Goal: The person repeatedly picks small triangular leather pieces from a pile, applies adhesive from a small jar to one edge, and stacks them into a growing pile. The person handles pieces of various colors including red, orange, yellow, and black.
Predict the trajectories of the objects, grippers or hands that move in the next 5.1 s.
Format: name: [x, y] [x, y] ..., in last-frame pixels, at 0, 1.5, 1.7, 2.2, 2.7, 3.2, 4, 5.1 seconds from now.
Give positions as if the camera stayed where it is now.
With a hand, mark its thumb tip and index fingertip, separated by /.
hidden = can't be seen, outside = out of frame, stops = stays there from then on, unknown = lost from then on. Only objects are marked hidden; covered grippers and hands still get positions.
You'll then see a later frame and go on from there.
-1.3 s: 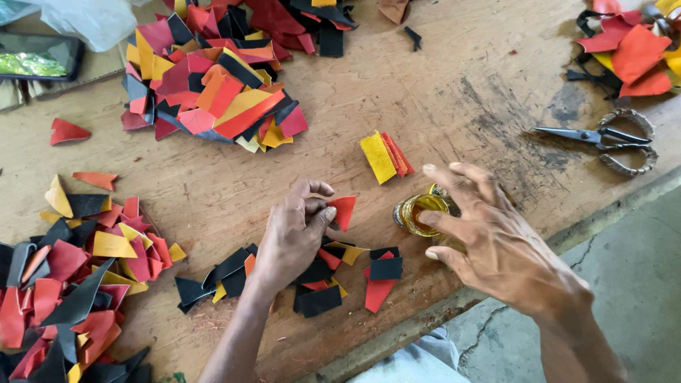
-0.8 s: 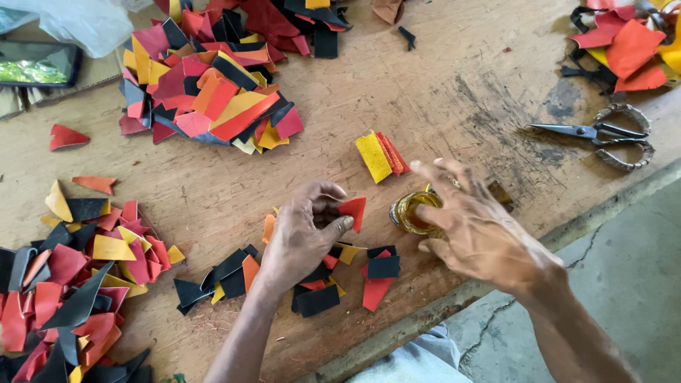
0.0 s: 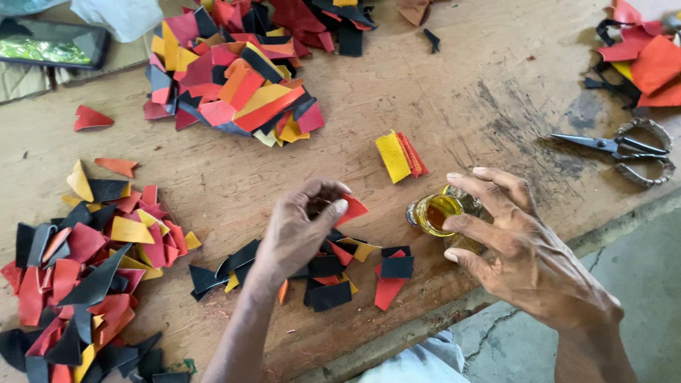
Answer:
short red leather piece: [352, 209] [359, 254] stops
tapered yellow leather piece: [363, 251] [358, 226] [360, 219] [376, 205] [403, 224] [401, 224] [396, 219] [394, 220]
left hand: [344, 206]/[347, 196] [352, 238]/[358, 225] [363, 206]/[361, 199] [372, 213]/[359, 181] [395, 232]/[384, 198] [391, 231]/[389, 200] [390, 227]/[391, 186] [387, 222]/[380, 196]
right hand: [455, 263]/[453, 227] [461, 250]/[465, 213] [461, 247]/[464, 211] [453, 260]/[449, 227] [422, 283]/[423, 212] [426, 282]/[429, 217] [426, 278]/[431, 229] [420, 287]/[419, 218]

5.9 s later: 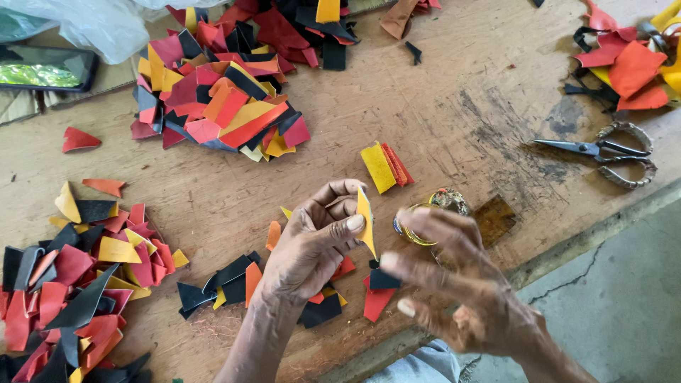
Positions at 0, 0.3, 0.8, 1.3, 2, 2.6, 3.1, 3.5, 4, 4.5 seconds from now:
tapered yellow leather piece: [365, 219] [365, 188] [388, 170] [379, 167] stops
long red leather piece: [296, 232] [296, 232] [296, 232] [296, 232] [306, 233] [344, 233] [374, 235] [375, 234] [368, 226] [374, 230]
left hand: [355, 221]/[358, 191] [353, 201]/[359, 190] [377, 181]/[391, 171] [302, 206]/[302, 196] [314, 230]/[306, 224] [345, 227]/[345, 212] [360, 221]/[366, 207] [360, 217]/[369, 205] [357, 212]/[363, 200] [362, 215]/[368, 203]
right hand: [401, 312]/[391, 267] [440, 263]/[439, 225] [469, 241]/[473, 204] [454, 264]/[451, 219] [417, 256]/[421, 225] [479, 261]/[499, 217] [404, 299]/[397, 219] [408, 307]/[391, 253] [398, 329]/[384, 275] [406, 298]/[395, 275]

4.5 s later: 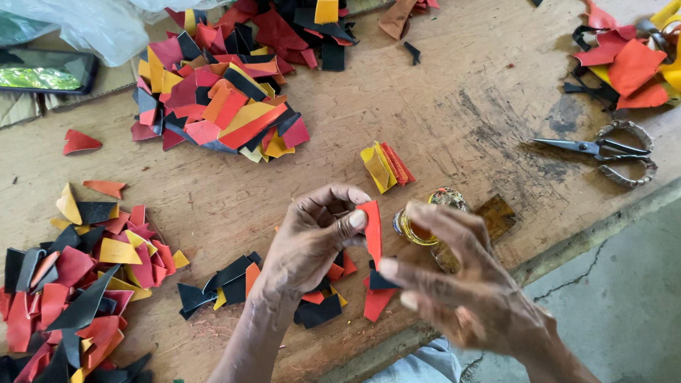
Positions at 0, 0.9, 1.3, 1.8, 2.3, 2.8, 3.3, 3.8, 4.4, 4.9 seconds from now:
long red leather piece: [371, 229] [364, 208] [378, 213] [384, 224] [377, 219] [379, 187] [382, 170] [371, 170] stops
yellow leather triangle: [313, 209] [313, 209] [313, 209] [313, 209] [313, 209] [313, 209] [313, 209] [313, 209] [317, 217] [334, 211]
left hand: [359, 214]/[365, 202] [357, 221]/[359, 206] [369, 222]/[370, 207] [375, 234]/[381, 218] [368, 231]/[375, 212] [369, 188]/[376, 179] [363, 179]/[377, 169] [296, 162]/[287, 174] [299, 224]/[297, 214] [331, 227]/[315, 218]
right hand: [403, 297]/[392, 273] [433, 254]/[423, 221] [459, 253]/[467, 210] [409, 307]/[405, 220] [399, 314]/[391, 235] [466, 274]/[462, 234] [482, 260]/[478, 217] [454, 271]/[448, 217] [425, 265]/[425, 220] [445, 269]/[441, 233]

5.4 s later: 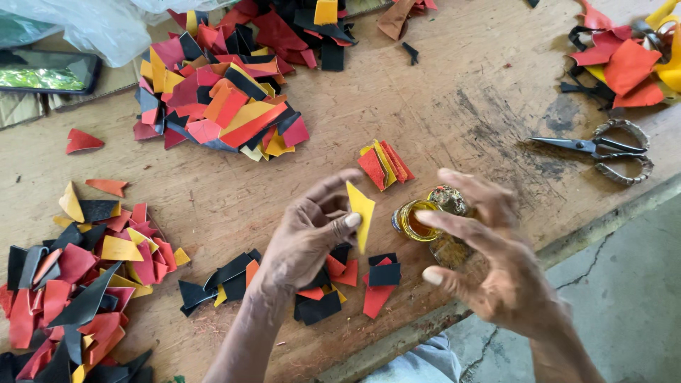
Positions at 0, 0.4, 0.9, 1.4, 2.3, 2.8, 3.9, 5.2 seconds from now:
yellow leather triangle: [361, 213] [378, 225] [378, 226] [370, 216] [388, 231] [381, 214] [378, 203] [377, 183]
left hand: [355, 220]/[355, 182] [371, 222]/[378, 199] [370, 223]/[377, 199] [361, 215]/[365, 191] [376, 227]/[374, 202] [368, 213]/[370, 193] [364, 214]/[372, 203] [368, 193]/[371, 185]
right hand: [428, 278]/[425, 223] [399, 297]/[397, 214] [402, 292]/[400, 219] [402, 298]/[409, 239] [402, 256]/[408, 199] [410, 273]/[385, 246] [449, 223]/[459, 172] [454, 209]/[456, 163]

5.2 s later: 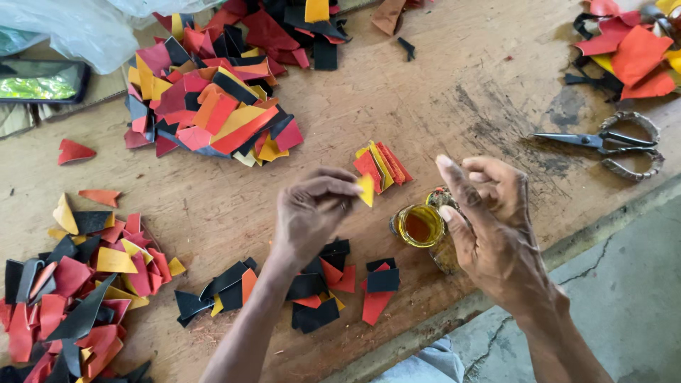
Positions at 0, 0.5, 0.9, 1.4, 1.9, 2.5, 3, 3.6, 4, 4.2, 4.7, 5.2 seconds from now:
yellow leather triangle: [366, 189] [368, 167] [373, 169] [363, 170] stops
small black leather rectangle: [383, 280] [383, 280] [383, 280] [383, 280] [362, 258] [344, 252] [366, 271] [377, 280] [372, 313] [370, 304] [387, 295] [373, 288]
wide red leather piece: [373, 305] [373, 305] [373, 305] [373, 305] [365, 245] [352, 251] [346, 283] [364, 270] [347, 289] stops
left hand: [358, 199]/[361, 191] [360, 177]/[365, 169] [361, 182]/[369, 172] [310, 228]/[299, 196] [371, 281]/[382, 251] [350, 272]/[343, 229] [376, 306]/[364, 227] [381, 312]/[366, 247] [366, 309]/[352, 256] [364, 320]/[359, 295] [379, 304]/[375, 287] [372, 301]/[360, 244]
right hand: [444, 214]/[443, 169] [461, 221]/[461, 176] [457, 227]/[459, 181] [462, 240]/[474, 184] [451, 243]/[459, 191] [421, 266]/[413, 224] [417, 269]/[414, 234] [425, 267]/[411, 224] [422, 267]/[414, 222] [427, 263]/[414, 218] [427, 267]/[417, 217] [431, 269]/[418, 221]

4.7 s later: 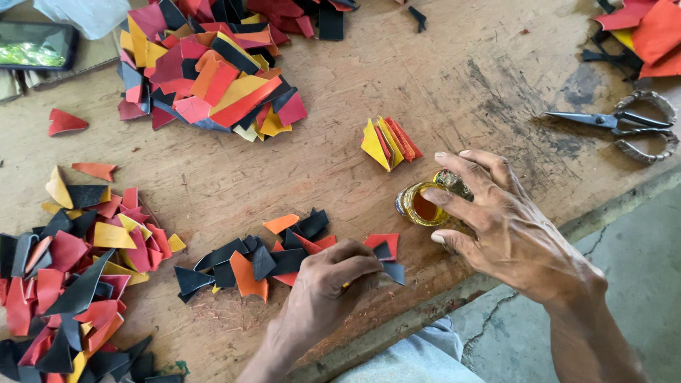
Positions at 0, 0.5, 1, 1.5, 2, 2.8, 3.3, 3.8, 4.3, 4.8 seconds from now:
short red leather piece: [349, 256] [349, 256] [349, 256] [349, 256] [323, 233] [342, 213] [368, 220] [368, 222] [365, 215] [370, 215]
small black leather rectangle: [393, 272] [378, 266] stops
yellow leather scrap: [346, 284] [336, 283] [326, 282] [326, 282] [314, 257] [304, 271] hidden hidden hidden hidden
large orange leather piece: [248, 277] [248, 277] [215, 281] [218, 282] [223, 296] stops
small orange leather piece: [280, 223] [280, 223] [260, 226] [238, 228] stops
long black leather piece: [220, 255] [220, 255] [206, 257] [200, 262] stops
left hand: [383, 281]/[379, 264] [375, 278]/[364, 221] [305, 235]/[302, 207] [318, 255]/[317, 217] [315, 274]/[322, 212] [335, 222]/[332, 194] [356, 218]/[360, 198] [358, 219]/[364, 198] [353, 222]/[361, 191] [360, 211]/[364, 198]
right hand: [434, 244]/[425, 194] [437, 246]/[425, 197] [437, 252]/[423, 198] [438, 247]/[422, 196] [439, 243]/[430, 202] [458, 255]/[452, 214] [406, 295]/[399, 214] [405, 308]/[389, 239] [405, 323]/[381, 280] [399, 288]/[393, 210]

